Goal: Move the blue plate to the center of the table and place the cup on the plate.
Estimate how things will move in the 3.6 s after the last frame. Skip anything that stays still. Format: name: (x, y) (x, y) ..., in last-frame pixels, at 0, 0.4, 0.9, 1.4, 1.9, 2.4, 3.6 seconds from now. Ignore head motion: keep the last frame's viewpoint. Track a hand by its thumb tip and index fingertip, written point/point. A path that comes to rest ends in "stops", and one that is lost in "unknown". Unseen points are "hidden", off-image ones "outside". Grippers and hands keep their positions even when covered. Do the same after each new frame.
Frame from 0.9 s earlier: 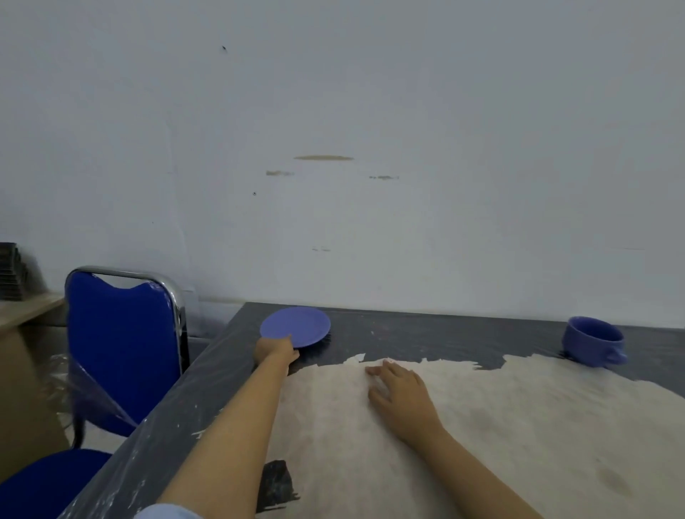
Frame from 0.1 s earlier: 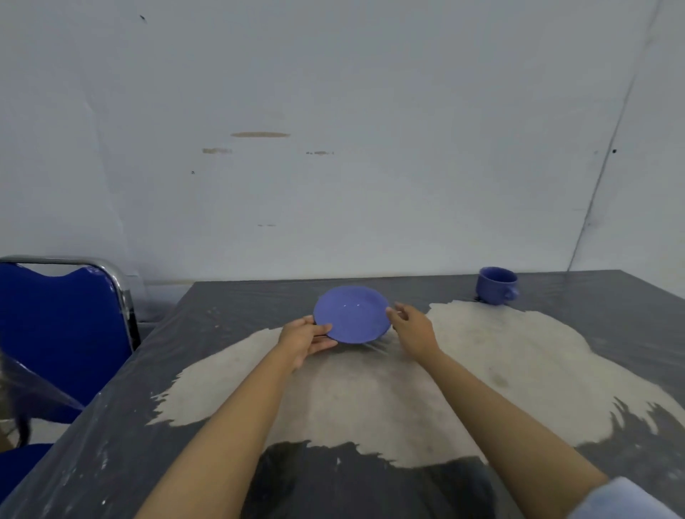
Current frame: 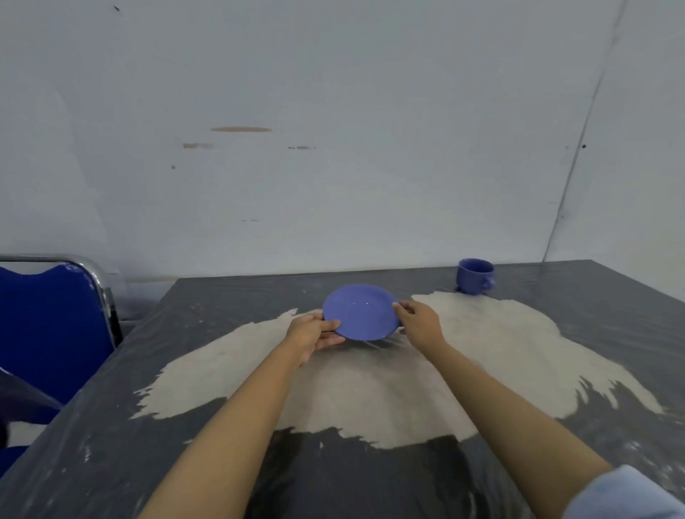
blue plate: (362, 312) (406, 343) (408, 347) stops
blue cup with handle: (475, 276) (475, 276) (475, 276) (475, 276) (478, 276) (481, 277) (409, 330)
left hand: (341, 325)/(339, 321) (387, 356)/(380, 351) (381, 340)/(363, 343) (477, 309)/(459, 300) (490, 315)/(459, 298) (461, 294)/(441, 294) (373, 324)/(367, 329)
right hand: (396, 304)/(395, 309) (447, 339)/(446, 338) (461, 327)/(462, 324) (514, 302)/(514, 305) (490, 280)/(489, 289) (503, 284)/(492, 291) (438, 332)/(433, 342)

